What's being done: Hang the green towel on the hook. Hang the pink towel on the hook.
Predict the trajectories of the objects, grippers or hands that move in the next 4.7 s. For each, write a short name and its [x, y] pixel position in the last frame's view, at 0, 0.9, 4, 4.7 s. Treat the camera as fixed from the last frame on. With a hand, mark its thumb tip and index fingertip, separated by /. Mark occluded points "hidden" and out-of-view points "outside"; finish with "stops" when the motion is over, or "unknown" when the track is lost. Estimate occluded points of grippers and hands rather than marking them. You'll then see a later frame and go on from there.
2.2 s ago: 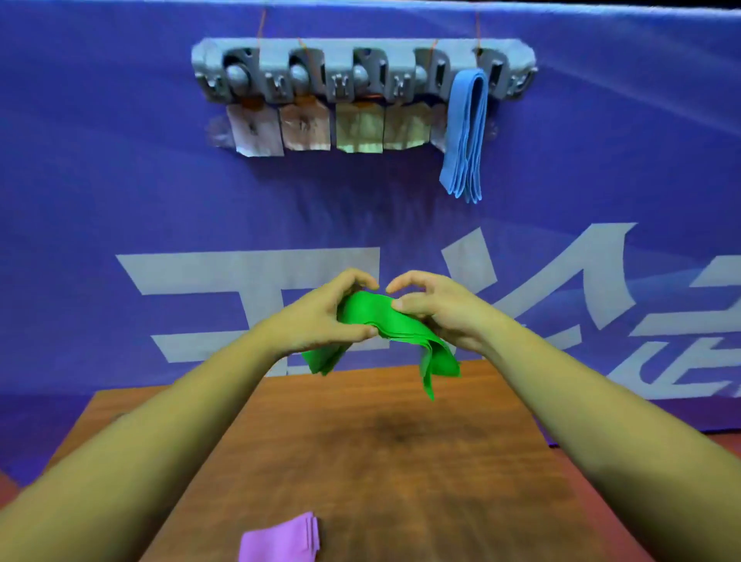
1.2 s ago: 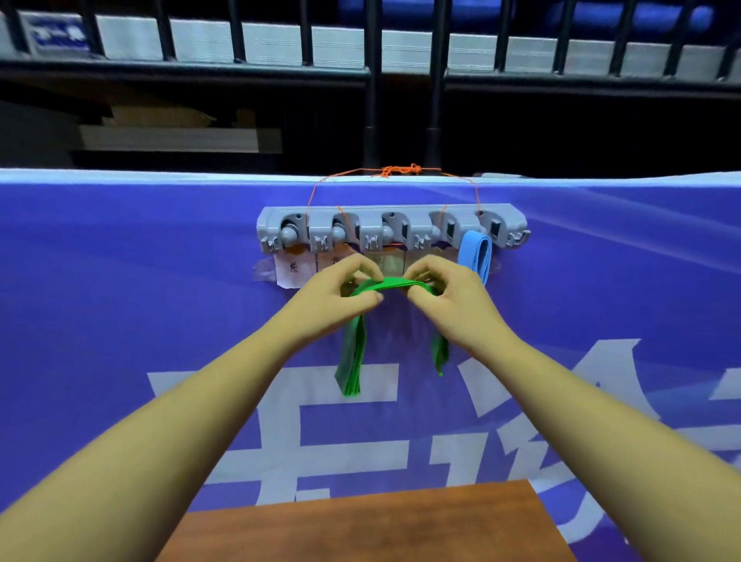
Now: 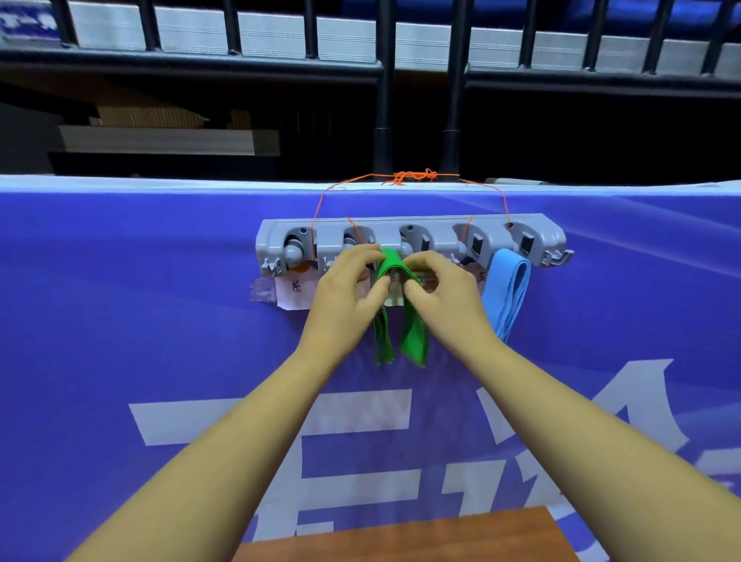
green folded towel: [394, 264] [390, 312] [361, 342] [361, 342]
pink folded towel: hidden hidden [410, 520] [344, 410]
left hand: [384, 279]/[387, 258] [386, 269]/[395, 254] outside/[416, 504] [344, 451]/[360, 399]
right hand: [411, 284]/[400, 268] [407, 264]/[398, 255] [436, 515]/[437, 521] [369, 422]/[365, 397]

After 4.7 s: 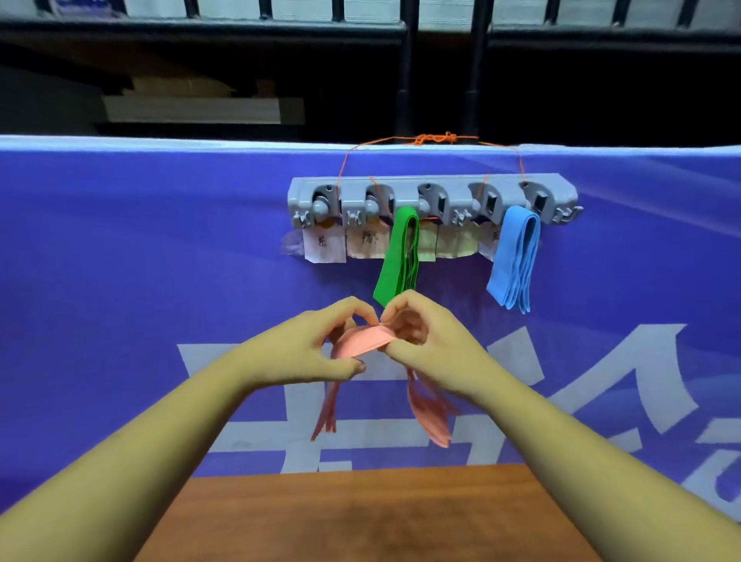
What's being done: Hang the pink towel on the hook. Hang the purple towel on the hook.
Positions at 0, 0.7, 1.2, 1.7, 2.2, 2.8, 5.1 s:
pink folded towel: [365, 340] [353, 199] [347, 219] [337, 253] [341, 259] [343, 272] [343, 272]
left hand: [364, 366]/[379, 326] [346, 214]/[347, 210] [339, 224]/[344, 223] [338, 231]/[346, 212] [341, 220]/[352, 207] [310, 333]/[313, 330] [338, 550]/[334, 496]
right hand: [386, 346]/[383, 324] [374, 204]/[364, 201] [373, 229]/[372, 228] [353, 230]/[354, 224] [362, 213]/[352, 207] [374, 351]/[374, 349] [354, 500]/[357, 497]

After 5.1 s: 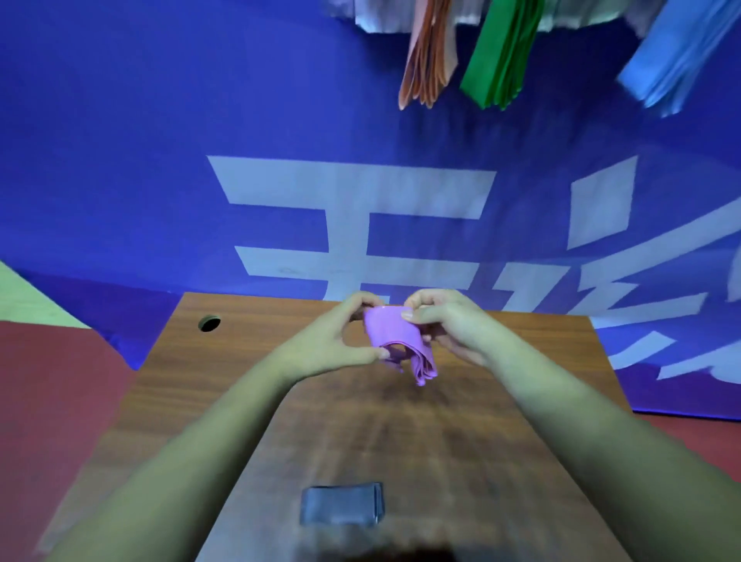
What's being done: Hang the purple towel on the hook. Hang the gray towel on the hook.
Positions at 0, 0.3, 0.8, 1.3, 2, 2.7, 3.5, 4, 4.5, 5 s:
purple folded towel: [395, 333] [412, 269] [414, 153] [373, 70] outside [365, 18] [359, 27] [362, 26] [359, 46] [359, 46]
left hand: [387, 357]/[383, 313] [428, 279]/[419, 249] [434, 160]/[422, 116] [346, 52]/[351, 20] outside outside outside outside [309, 60]/[311, 37] [303, 369]/[302, 369]
right hand: [403, 320]/[407, 317] [444, 255]/[426, 257] [424, 165]/[425, 107] [364, 80]/[370, 31] outside outside outside outside [398, 60]/[392, 40] [376, 370]/[389, 355]

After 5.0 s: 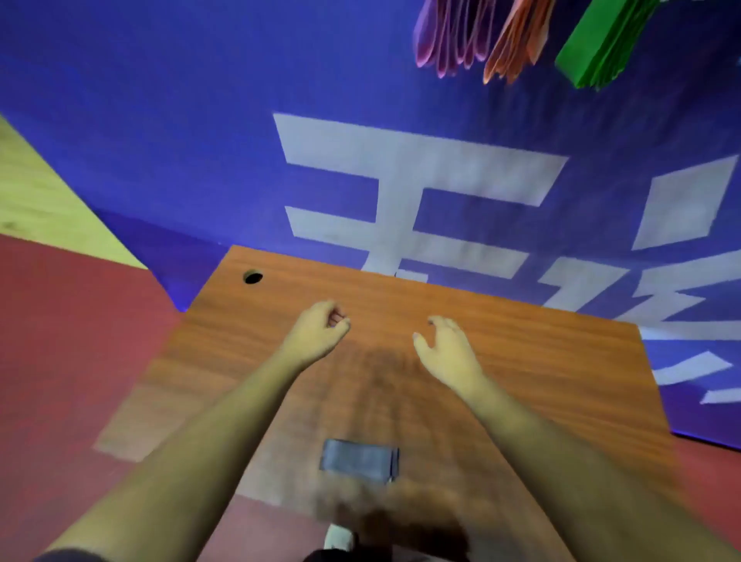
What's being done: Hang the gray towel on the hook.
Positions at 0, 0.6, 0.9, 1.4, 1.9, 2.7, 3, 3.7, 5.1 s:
gray folded towel: [359, 460] [341, 447] [334, 445] [349, 421] [496, 280] outside hidden outside outside
left hand: [345, 324]/[343, 324] [319, 453]/[333, 434] [322, 454]/[331, 444] [343, 429]/[357, 414] [480, 291]/[480, 252] outside outside outside outside
right hand: [415, 337]/[429, 325] [358, 456]/[364, 447] [343, 455]/[343, 430] [359, 413]/[360, 416] [504, 266]/[506, 275] outside outside outside outside

